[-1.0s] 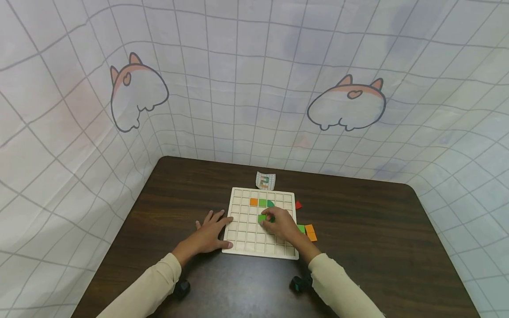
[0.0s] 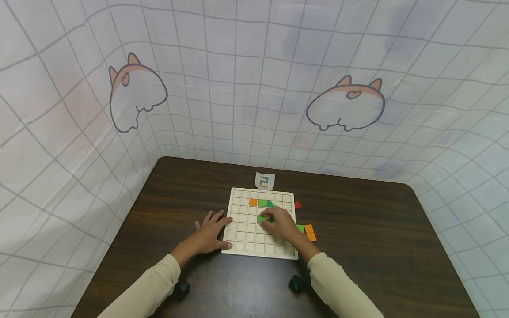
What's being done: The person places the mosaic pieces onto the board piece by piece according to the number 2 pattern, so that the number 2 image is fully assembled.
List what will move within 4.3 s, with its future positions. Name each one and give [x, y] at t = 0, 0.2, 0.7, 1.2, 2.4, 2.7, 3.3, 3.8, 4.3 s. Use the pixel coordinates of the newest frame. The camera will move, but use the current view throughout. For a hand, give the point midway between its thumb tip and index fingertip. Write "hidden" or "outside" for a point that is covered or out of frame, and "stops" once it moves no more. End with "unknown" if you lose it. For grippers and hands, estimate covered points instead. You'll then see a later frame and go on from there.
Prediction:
right hand: [259, 217] [259, 217] [262, 213] [288, 204] [295, 203] [294, 202] [295, 203] [297, 204] [300, 203]

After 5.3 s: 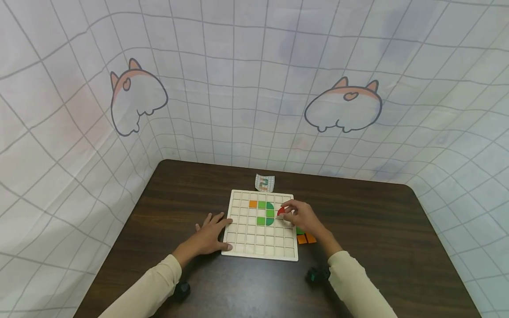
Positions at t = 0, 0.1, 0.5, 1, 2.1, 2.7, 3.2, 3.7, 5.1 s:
red quarter-circle tile: [281, 211] [279, 212] [276, 214] [273, 215] [257, 217] [253, 219] stops
right hand: [280, 210] [278, 211] [275, 213] [271, 214] [256, 216] stops

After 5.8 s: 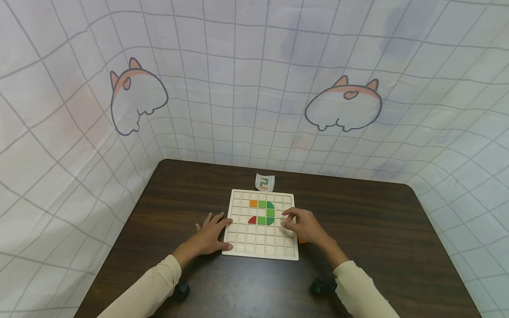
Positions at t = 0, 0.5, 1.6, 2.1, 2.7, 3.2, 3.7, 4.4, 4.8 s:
right hand: [280, 217] [293, 221] [296, 221] stops

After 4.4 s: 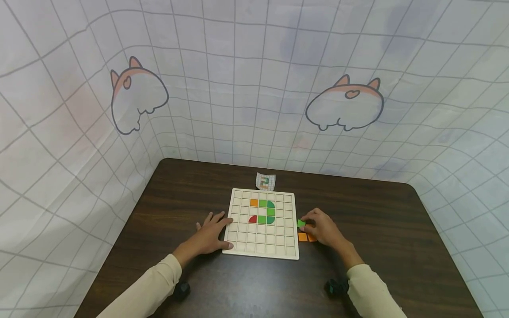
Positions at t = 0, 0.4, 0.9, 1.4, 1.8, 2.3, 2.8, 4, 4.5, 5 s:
light green square tile: [301, 223] [301, 223] [302, 223] [301, 221] [289, 225] [270, 227] [262, 228] [254, 228] stops
right hand: [298, 222] [298, 221] [297, 220] [294, 219] [286, 223] [268, 225] [261, 225] [253, 226] stops

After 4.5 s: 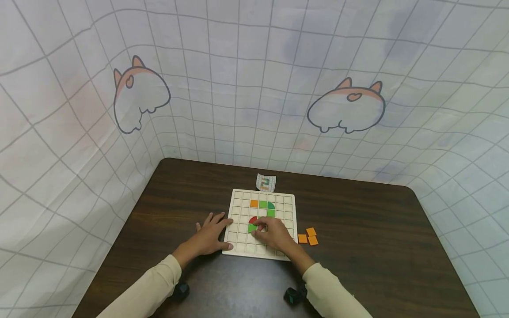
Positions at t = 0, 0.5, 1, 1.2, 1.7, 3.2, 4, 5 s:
orange square tile: [302, 238] [302, 238] [302, 238] [302, 238] [302, 238] [303, 237] [301, 232] [271, 236]
right hand: [252, 227] [252, 227] [261, 225] [271, 225] [296, 232] [298, 234] [297, 230] [269, 235]

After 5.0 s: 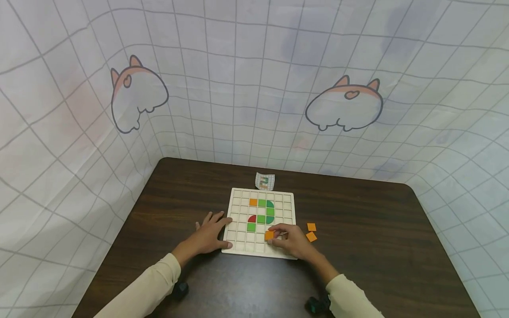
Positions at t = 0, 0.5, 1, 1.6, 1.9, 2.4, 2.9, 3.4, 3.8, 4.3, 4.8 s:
orange square tile: [270, 235] [258, 235] [252, 236] stops
right hand: [268, 233] [256, 233] [249, 234] [249, 234] [249, 234] [250, 235] [272, 233] [300, 233] [305, 235] stops

